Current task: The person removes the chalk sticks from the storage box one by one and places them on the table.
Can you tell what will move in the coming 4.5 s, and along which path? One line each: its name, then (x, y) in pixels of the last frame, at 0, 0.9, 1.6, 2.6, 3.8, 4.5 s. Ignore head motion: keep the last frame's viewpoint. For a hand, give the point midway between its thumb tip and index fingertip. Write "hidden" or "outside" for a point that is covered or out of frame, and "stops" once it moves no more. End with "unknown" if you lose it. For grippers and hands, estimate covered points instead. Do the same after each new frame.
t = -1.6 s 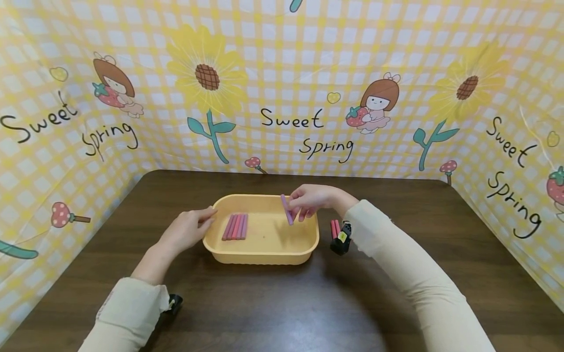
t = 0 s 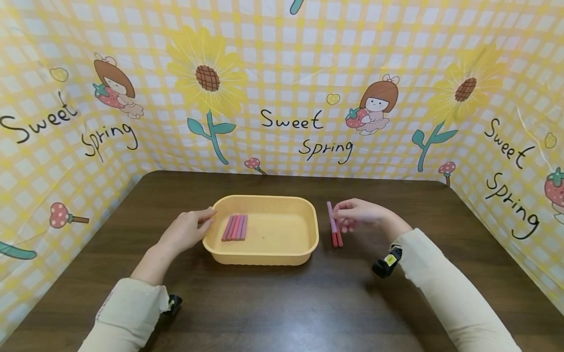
purple chalk stick: (331, 217) (345, 230) stops
right hand: (322, 218) (336, 230) (335, 232) (321, 215) (275, 209) (258, 209)

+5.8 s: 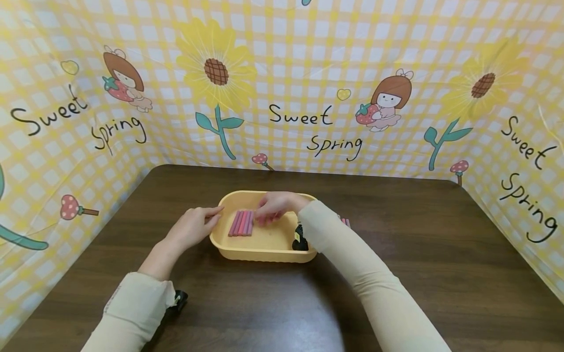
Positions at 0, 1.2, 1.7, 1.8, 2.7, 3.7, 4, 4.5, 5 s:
light purple chalk stick: (251, 223) (252, 224) (257, 222) (259, 218) (269, 206) (295, 209) (305, 210) (319, 214) (337, 217)
right hand: (249, 219) (246, 224) (251, 220) (252, 218) (262, 207) (287, 209) (296, 211) (310, 215) (327, 217)

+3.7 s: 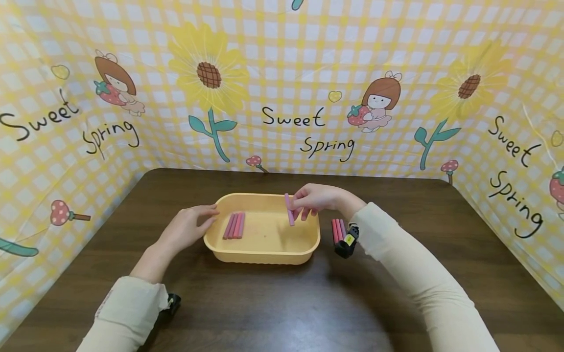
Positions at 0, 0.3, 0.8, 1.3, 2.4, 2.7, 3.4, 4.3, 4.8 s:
light purple chalk stick: (289, 209) (299, 211) (313, 214) (330, 217) (349, 229) stops
right hand: (280, 210) (290, 212) (304, 216) (321, 217) (340, 228) (339, 229) (338, 223) (302, 211) (275, 209)

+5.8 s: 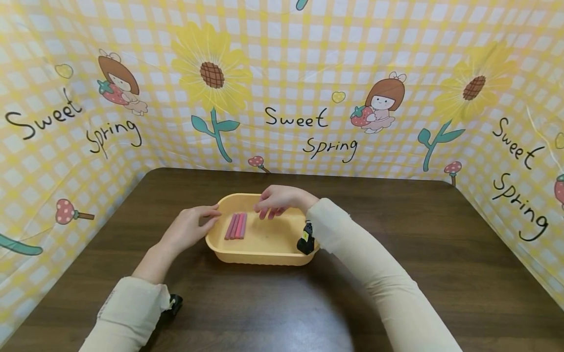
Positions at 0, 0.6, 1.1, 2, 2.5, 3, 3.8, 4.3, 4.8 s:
pinkish lilac chalk stick: (243, 226) (243, 226) (243, 226) (247, 226) (255, 218) (261, 208) (280, 207) (298, 208) (313, 212)
right hand: (248, 210) (240, 214) (237, 223) (240, 226) (245, 217) (252, 208) (271, 206) (288, 208) (304, 211)

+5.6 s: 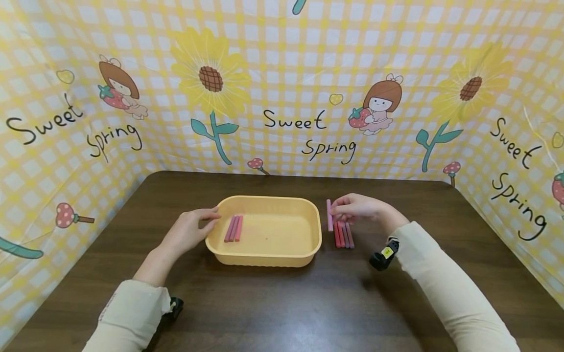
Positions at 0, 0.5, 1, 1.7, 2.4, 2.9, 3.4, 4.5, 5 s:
pinkish lilac chalk stick: (330, 215) (340, 216) (352, 220) (356, 228) (355, 232) stops
right hand: (321, 215) (330, 216) (342, 217) (347, 226) (345, 230) (344, 231) (346, 228) (318, 210) (295, 210)

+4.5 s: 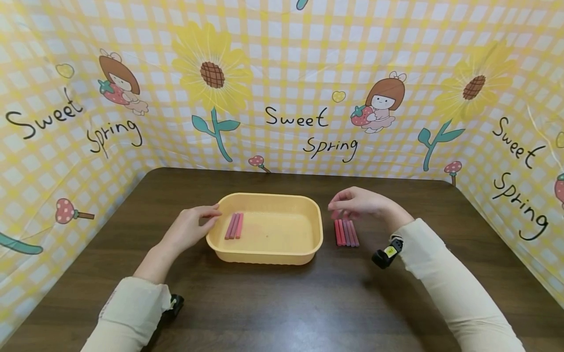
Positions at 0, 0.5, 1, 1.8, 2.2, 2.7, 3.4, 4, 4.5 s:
pink chalk stick: (240, 226) (240, 226) (240, 226) (240, 226) (240, 226) (240, 226) (242, 227) (250, 224) (258, 213)
right hand: (320, 208) (297, 208) (278, 206) (251, 210) (242, 215) (236, 223) (236, 226) (243, 220) (250, 211)

